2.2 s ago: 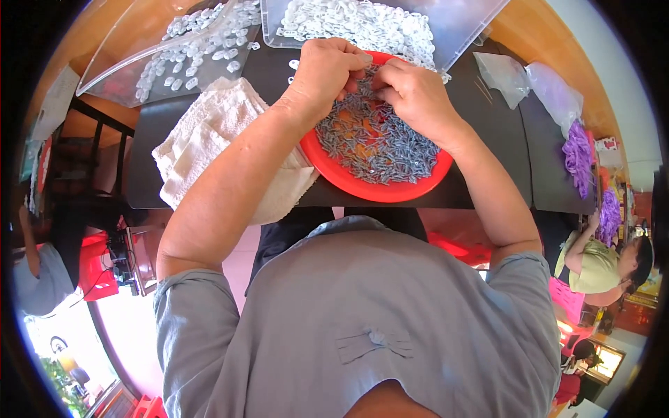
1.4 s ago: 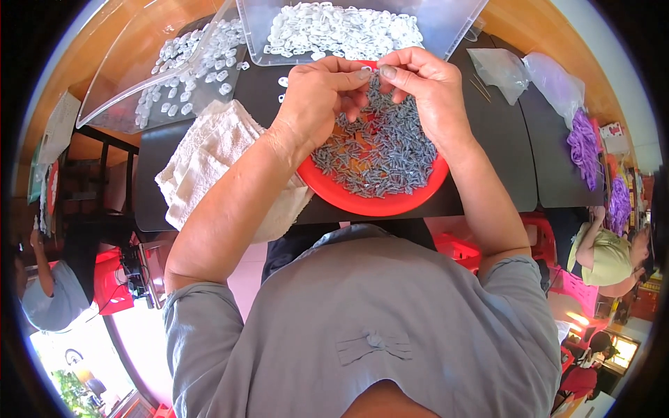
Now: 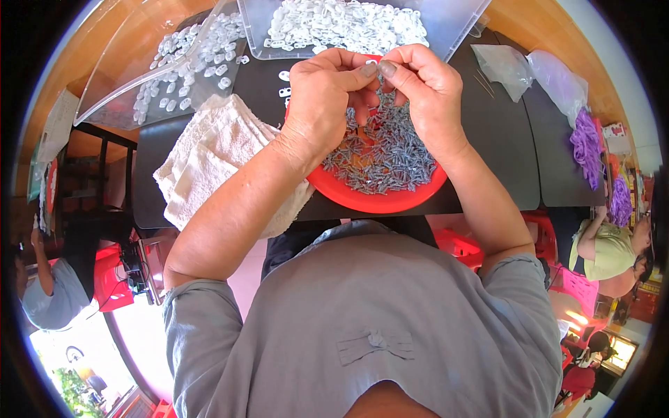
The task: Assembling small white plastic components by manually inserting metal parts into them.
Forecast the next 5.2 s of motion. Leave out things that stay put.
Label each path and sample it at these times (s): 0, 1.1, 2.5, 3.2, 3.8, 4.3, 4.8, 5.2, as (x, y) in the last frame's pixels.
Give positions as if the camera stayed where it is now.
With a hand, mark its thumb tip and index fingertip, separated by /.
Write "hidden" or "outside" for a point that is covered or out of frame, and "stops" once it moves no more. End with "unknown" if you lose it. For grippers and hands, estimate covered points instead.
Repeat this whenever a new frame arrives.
small white plastic base plate: (371, 63) (375, 70) (370, 70) (373, 71) hidden hidden (357, 60) (357, 59)
white oval plastic cap: hidden hidden hidden hidden hidden hidden (383, 25) (363, 75)
left hand: (374, 65)/(370, 70) (377, 71)/(376, 78) (369, 75)/(366, 82) (371, 80)/(367, 84) (375, 83)/(372, 87) (386, 94)/(378, 93) (355, 56)/(359, 64) (355, 61)/(358, 64)
right hand: (384, 66)/(381, 65) (394, 68)/(389, 59) (392, 73)/(383, 65) (391, 79)/(384, 70) (386, 61)/(377, 55) (335, 56)/(334, 44) (387, 29)/(391, 24) (379, 71)/(370, 66)

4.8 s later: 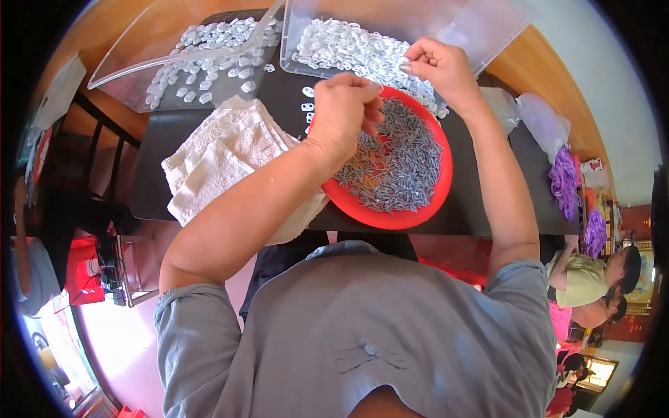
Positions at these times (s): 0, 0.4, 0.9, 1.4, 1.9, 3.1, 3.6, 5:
small white plastic base plate: (379, 90) (380, 89) (375, 88) hidden hidden hidden (398, 93) hidden
white oval plastic cap: (405, 62) (386, 105) (381, 108) (378, 149) hidden hidden (421, 97) (398, 103)
left hand: (379, 86)/(380, 93) (377, 90)/(379, 93) (373, 91)/(376, 91) (363, 77)/(374, 82) (366, 84)/(374, 90) (368, 79)/(381, 87) (396, 93)/(396, 101) (389, 104)/(387, 108)
right hand: (407, 65)/(410, 61) (399, 103)/(394, 98) (386, 106)/(383, 97) (400, 104)/(400, 98) (376, 149)/(381, 143) (367, 130)/(364, 120) (425, 95)/(417, 85) (406, 105)/(404, 100)

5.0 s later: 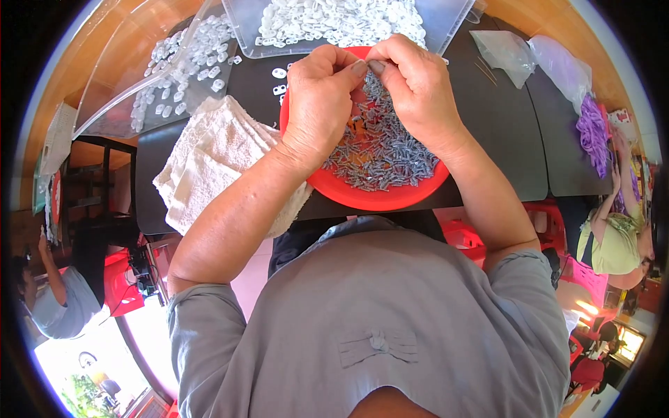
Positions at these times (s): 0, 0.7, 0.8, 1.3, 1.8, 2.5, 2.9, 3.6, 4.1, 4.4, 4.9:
small white plastic base plate: hidden hidden (365, 54) (365, 55) (376, 49) (378, 71) (378, 74) (367, 66) hidden hidden hidden
white oval plastic cap: (370, 63) (386, 46) (384, 47) (371, 52) (383, 44) (383, 62) (384, 67) (371, 62) hidden hidden hidden
left hand: (363, 65)/(364, 71) (360, 56)/(362, 66) (362, 55)/(364, 66) (363, 56)/(365, 66) (373, 54)/(368, 57) (392, 82)/(382, 52) (393, 88)/(384, 57) (383, 70)/(369, 53) (151, 12)/(142, 5) (268, 80)/(263, 69) (276, 90)/(271, 88)
right hand: (382, 63)/(378, 57) (397, 45)/(384, 35) (396, 46)/(380, 31) (384, 55)/(369, 41) (397, 44)/(382, 46) (395, 52)/(384, 70) (394, 58)/(386, 76) (387, 59)/(380, 77) (396, 138)/(396, 120) (386, 95)/(391, 92) (375, 91)/(377, 89)

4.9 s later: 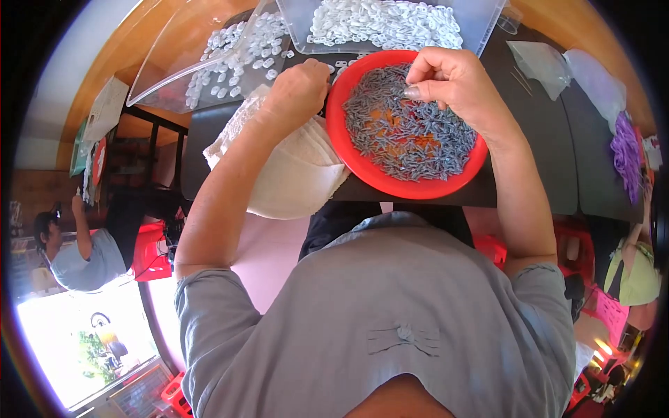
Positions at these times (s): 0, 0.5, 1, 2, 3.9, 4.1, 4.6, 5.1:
small grey metal pins: (406, 88) (408, 66) (415, 60) (409, 62) (415, 49) (408, 60) (407, 62) (408, 53)
left hand: (325, 84)/(321, 82) (352, 49)/(355, 56) (400, 55)/(407, 63) (398, 60)/(403, 66) (393, 62)/(397, 66) (397, 61)/(401, 65) (402, 64)/(405, 71) (399, 57)/(403, 65)
right hand: (413, 90)/(415, 89) (414, 72)/(413, 72) (423, 60)/(421, 63) (420, 65)/(412, 59) (421, 55)/(416, 47) (419, 60)/(418, 56) (412, 63)/(414, 63) (416, 55)/(412, 54)

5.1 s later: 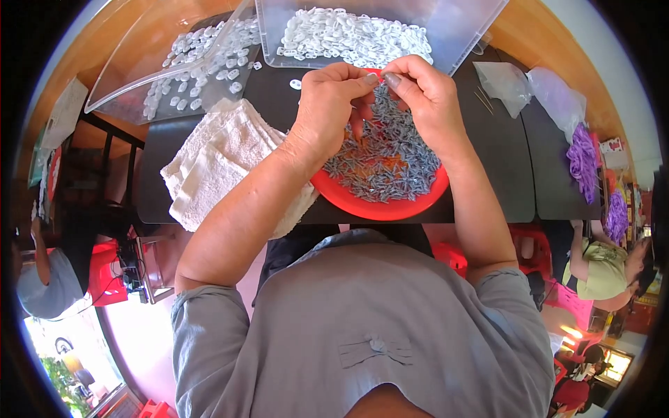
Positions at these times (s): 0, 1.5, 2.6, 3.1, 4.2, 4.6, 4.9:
small white plastic base plate: (373, 75) (368, 81) (379, 86) (354, 70) hidden hidden hidden
white oval plastic cap: hidden hidden hidden (364, 15) (386, 67) stops
left hand: (373, 77)/(376, 85) (370, 84)/(370, 93) (380, 89)/(378, 97) (358, 72)/(360, 79) (351, 58)/(357, 62) (364, 65)/(365, 71) (367, 67)/(367, 72)
right hand: (390, 75)/(386, 74) (384, 84)/(383, 82) (367, 20)/(368, 16) (363, 17)/(363, 17) (391, 66)/(383, 64) (405, 63)/(392, 57) (400, 64)/(391, 55)

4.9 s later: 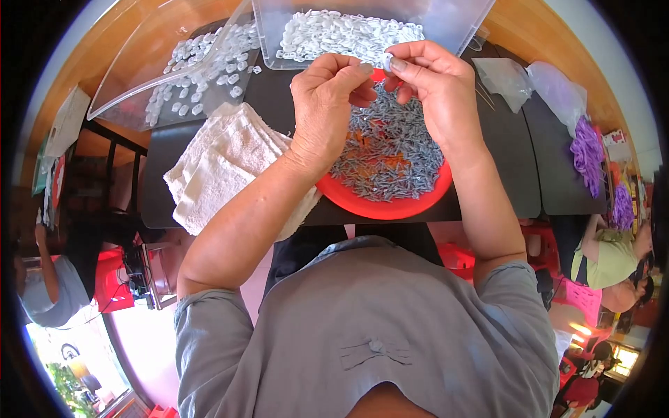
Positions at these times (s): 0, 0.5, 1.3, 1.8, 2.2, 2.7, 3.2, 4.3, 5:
small white plastic base plate: hidden hidden (382, 77) (385, 92) (387, 98) (388, 100) (387, 98) hidden hidden
white oval plastic cap: (387, 62) (386, 62) (388, 71) (391, 87) (392, 94) (390, 95) (387, 90) hidden hidden
left hand: (364, 65)/(365, 71) (364, 67)/(366, 71) (390, 83)/(385, 67) (398, 108)/(393, 77) (400, 113)/(391, 84) (405, 118)/(392, 86) (399, 112)/(387, 81) outside (305, 76)/(304, 72)
right hand: (398, 61)/(388, 53) (395, 62)/(387, 53) (403, 68)/(391, 72) (400, 80)/(394, 90) (399, 86)/(396, 100) (400, 90)/(397, 102) (400, 85)/(396, 96) (395, 63)/(390, 78) (390, 72)/(394, 80)

